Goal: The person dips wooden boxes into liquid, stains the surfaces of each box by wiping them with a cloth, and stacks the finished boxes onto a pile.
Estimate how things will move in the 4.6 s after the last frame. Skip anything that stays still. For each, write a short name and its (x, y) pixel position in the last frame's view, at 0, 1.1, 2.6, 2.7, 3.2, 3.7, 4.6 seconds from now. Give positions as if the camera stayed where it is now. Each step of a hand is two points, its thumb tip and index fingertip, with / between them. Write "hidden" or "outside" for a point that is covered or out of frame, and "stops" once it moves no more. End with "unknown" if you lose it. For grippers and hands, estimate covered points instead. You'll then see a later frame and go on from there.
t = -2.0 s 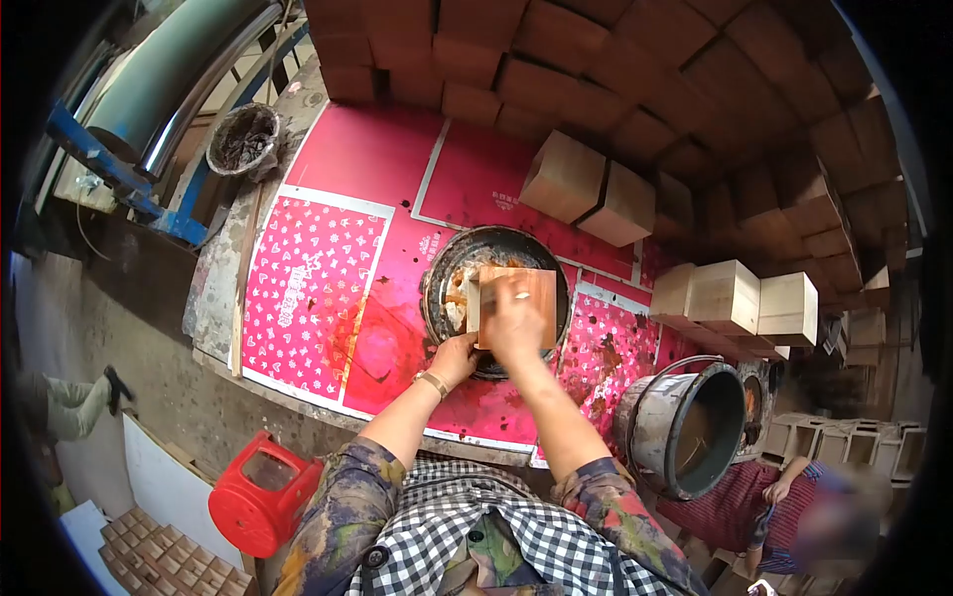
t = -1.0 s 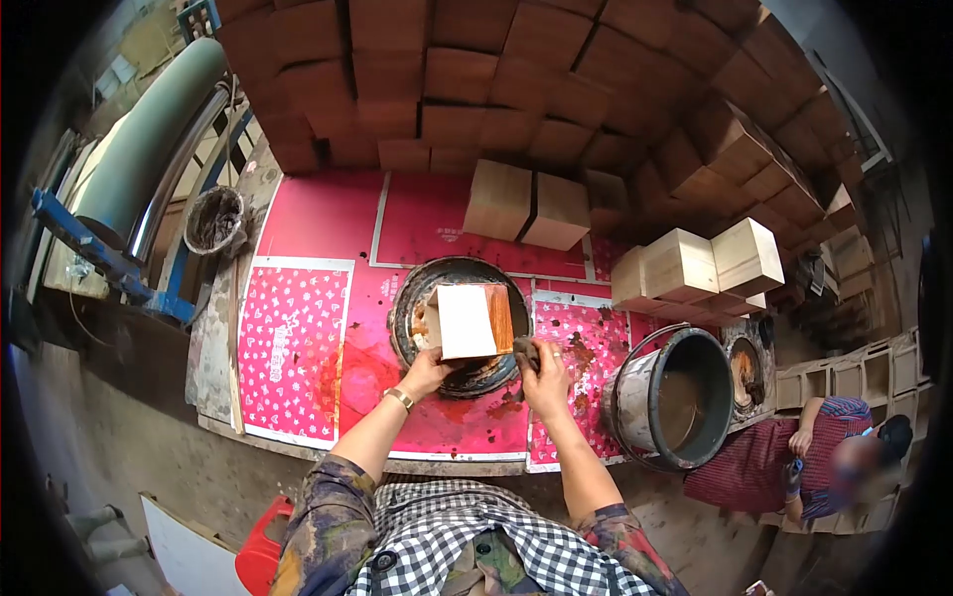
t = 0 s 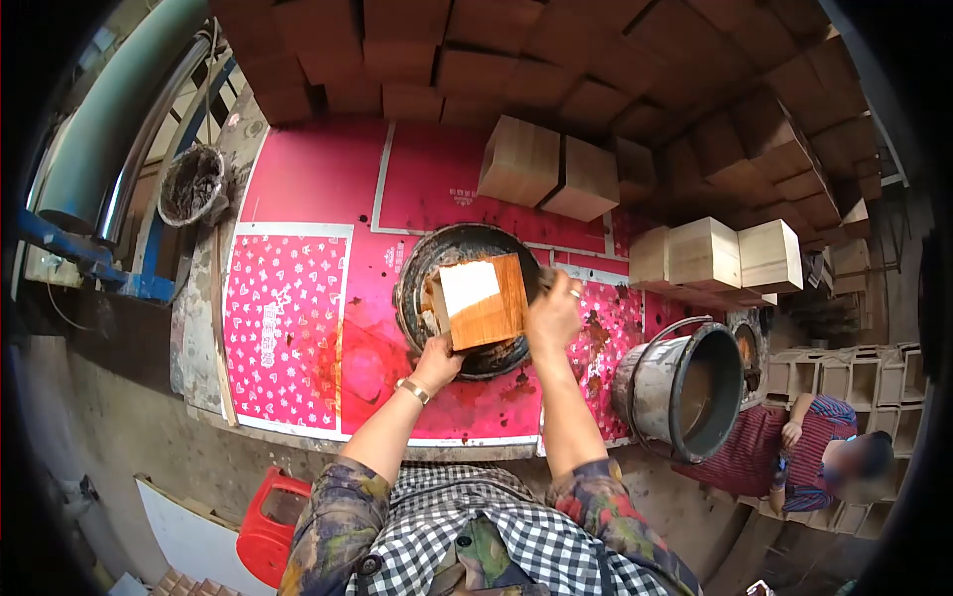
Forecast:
stained wooden box: (479, 302) (482, 299) (476, 293) (472, 291) (475, 299) (480, 301) (508, 295)
brown staining cloth: (546, 280) (472, 319) (532, 299) (508, 291) (500, 244) (477, 240) (568, 357)
left hand: (462, 350)/(468, 336) (462, 351)/(469, 336) (458, 341)/(468, 332) (456, 344)/(466, 334) (460, 344)/(469, 336) (459, 344)/(466, 337) (487, 298)/(488, 287)
right hand: (544, 295)/(555, 273) (481, 321)/(478, 300) (531, 314)/(546, 298) (506, 307)/(516, 292) (499, 266)/(508, 252) (488, 263)/(493, 245) (562, 357)/(573, 346)

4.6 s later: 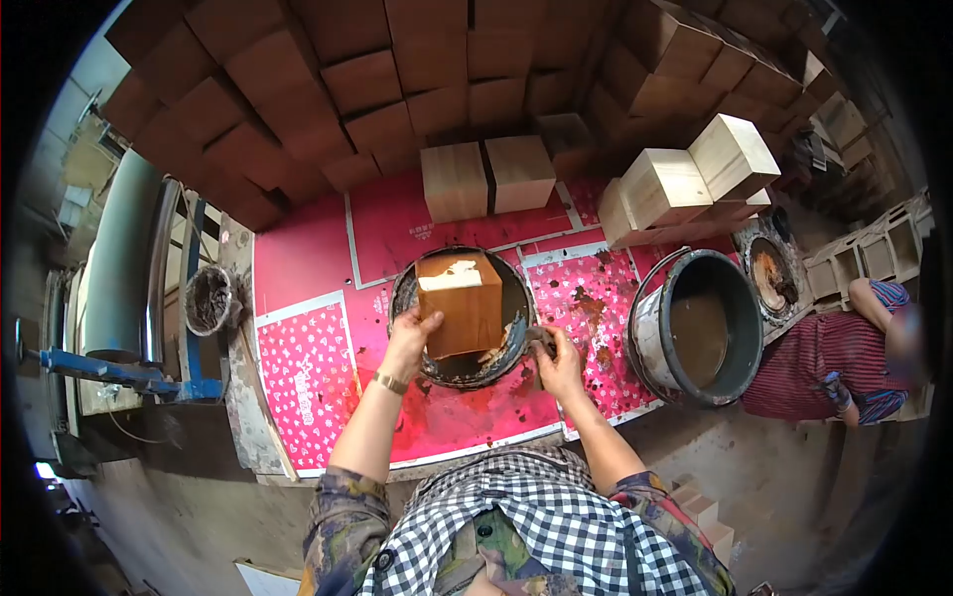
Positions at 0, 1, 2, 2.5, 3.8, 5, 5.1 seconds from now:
stained wooden box: (460, 304) (449, 311) (447, 343) (419, 359) (440, 298) (452, 327) (454, 326)
brown staining cloth: (541, 340) (442, 320) (473, 341) (517, 280) (517, 336) (477, 297) (481, 301)
left hand: (441, 313)/(442, 303) (435, 371)/(441, 358) (414, 385)/(412, 372) (352, 380)/(361, 356) (458, 344)/(454, 334) (442, 373)/(445, 364) (446, 373)/(446, 365)
right hand: (533, 341)/(543, 327) (447, 322)/(446, 295) (491, 332)/(487, 307) (509, 281)/(508, 265) (513, 340)/(523, 324) (485, 314)/(484, 288) (487, 319)/(486, 294)

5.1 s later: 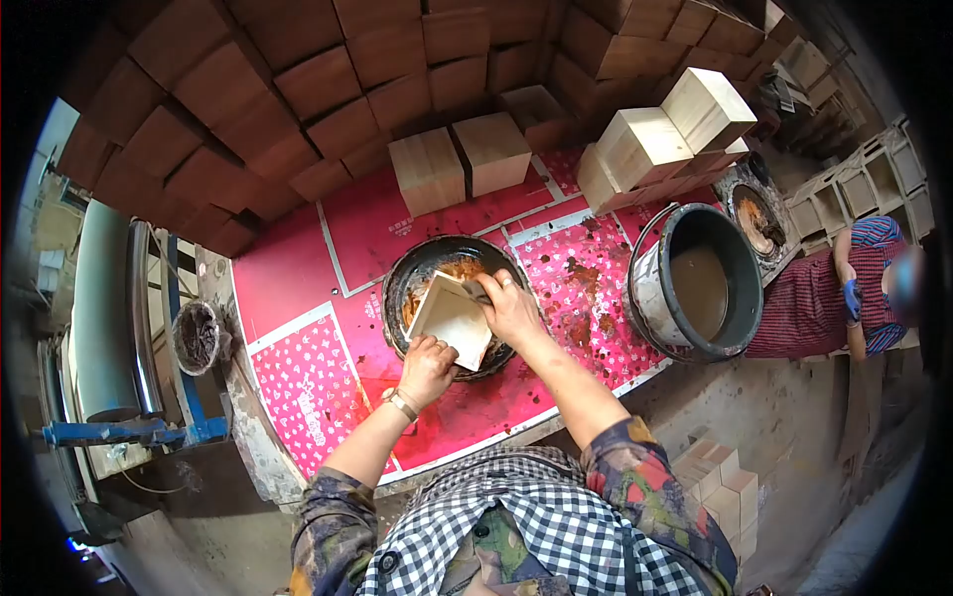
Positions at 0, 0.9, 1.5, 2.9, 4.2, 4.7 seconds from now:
stained wooden box: (453, 319) (449, 323) (429, 312) (448, 336) (462, 337) (511, 363)
brown staining cloth: (476, 289) (485, 340) (466, 290) (490, 346) (557, 360) (560, 346)
left hand: (453, 368)/(452, 361) (409, 337)/(412, 331) (425, 375)/(430, 350) (443, 388)/(432, 369) (445, 384)/(442, 377) (469, 385)/(468, 369)
right hand: (486, 306)/(481, 281) (491, 355)/(489, 328) (474, 302)/(470, 278) (489, 357)/(490, 332) (559, 352)/(563, 340) (555, 348)/(566, 335)

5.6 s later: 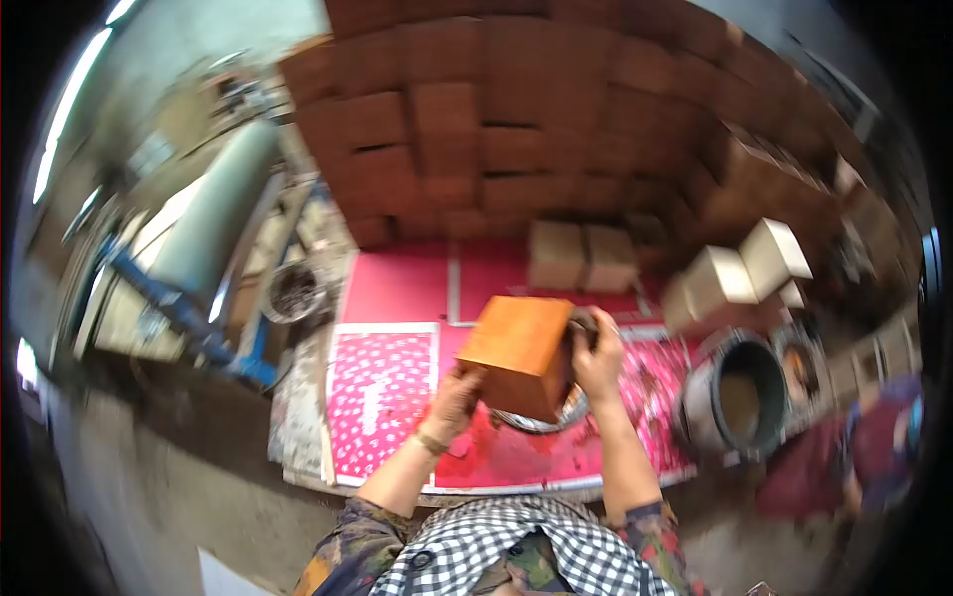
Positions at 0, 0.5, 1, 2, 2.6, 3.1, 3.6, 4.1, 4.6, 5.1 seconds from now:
stained wooden box: (520, 355) (504, 375) (475, 365) (226, 21) (300, 15) (307, 11) (298, 5) hidden hidden hidden
brown staining cloth: (582, 326) (580, 384) (546, 307) (489, 325) hidden hidden (481, 378) (511, 432) (589, 437) (657, 426)
left hand: (480, 368)/(484, 352) (487, 407)/(472, 391) (443, 407)/(429, 380) (253, 12)/outside (308, 6)/outside (332, 0)/outside (314, 41)/(314, 23) (430, 260)/(452, 258) (584, 314)/(597, 287) (750, 419)/(756, 395)
right hand: (577, 329)/(589, 314) (575, 379)/(579, 367) (543, 296)/(549, 286) (480, 314)/(485, 311) (468, 303)/(474, 304) (469, 313)/(473, 314) (478, 365)/(482, 363) (512, 422)/(519, 419) (589, 426)/(590, 423) (653, 420)/(656, 414)

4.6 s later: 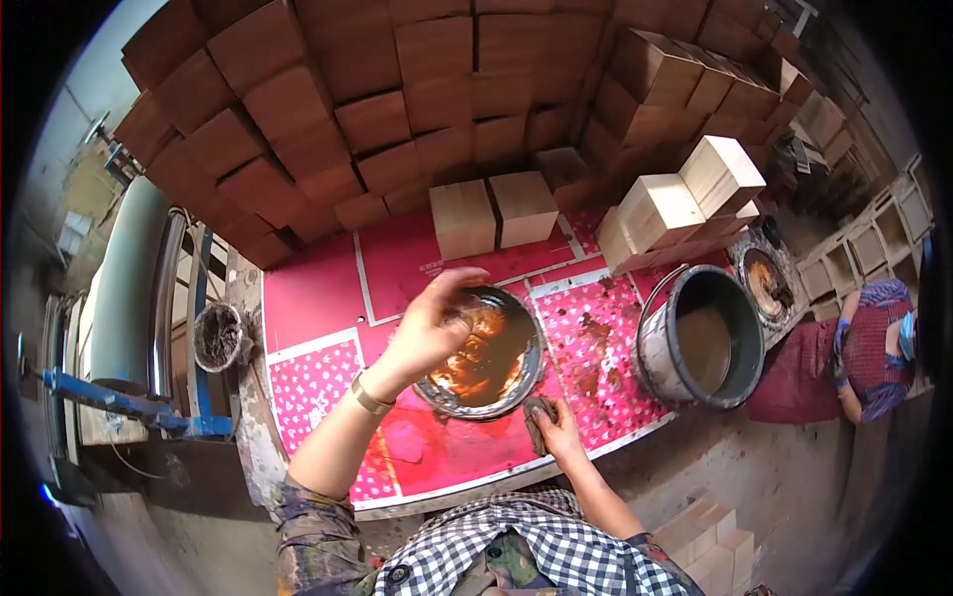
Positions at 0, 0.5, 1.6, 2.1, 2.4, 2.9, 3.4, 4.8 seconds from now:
brown staining cloth: (538, 420) (613, 392) (587, 410) (584, 396) (586, 396) (577, 394) (576, 395) (574, 412)
left hand: (469, 313)/(482, 272) (713, 413)/(719, 374) (611, 429)/(615, 388) (645, 391)/(641, 356) (639, 375)/(632, 344) (645, 339)/(634, 314) (637, 392)/(632, 355) (450, 237)/(451, 234)
right hand: (534, 408)/(536, 403) (607, 386)/(610, 378) (580, 404)/(583, 394) (576, 390)/(579, 382) (580, 389)/(582, 382) (572, 386)/(572, 379) (574, 398)/(579, 389) (571, 408)/(579, 398)

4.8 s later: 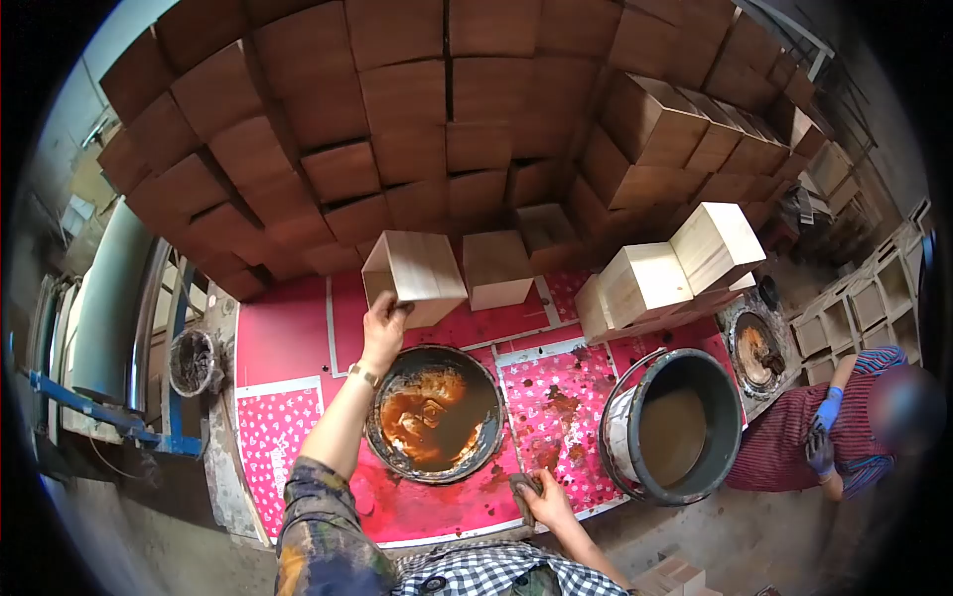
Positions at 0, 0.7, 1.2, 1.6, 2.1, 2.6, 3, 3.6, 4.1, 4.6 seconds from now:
brown staining cloth: (524, 492) (553, 499) (604, 510) (600, 505) (582, 504) (641, 517) (654, 503) (645, 516) (629, 510) (566, 507)
pale wooden box: (414, 277) (711, 371) (705, 417) (720, 414) (724, 406) (709, 400) (697, 414) (713, 400) (699, 413) (450, 406)
left hand: (406, 308)/(407, 304) (670, 442)/(696, 439) (692, 458)/(698, 455) (705, 452)/(715, 448) (715, 409)/(717, 397) (687, 398)/(691, 389) (680, 417)/(681, 406) (688, 436)/(694, 426) (663, 454)/(679, 453) (429, 432)/(427, 424)
right hand: (520, 487)/(531, 477) (548, 496)/(556, 486) (604, 506)/(607, 500) (598, 506)/(603, 495) (580, 504)/(586, 495) (648, 515)/(630, 501) (671, 491)/(656, 481) (666, 502)/(649, 492) (641, 500)/(634, 495) (576, 490)/(559, 485)

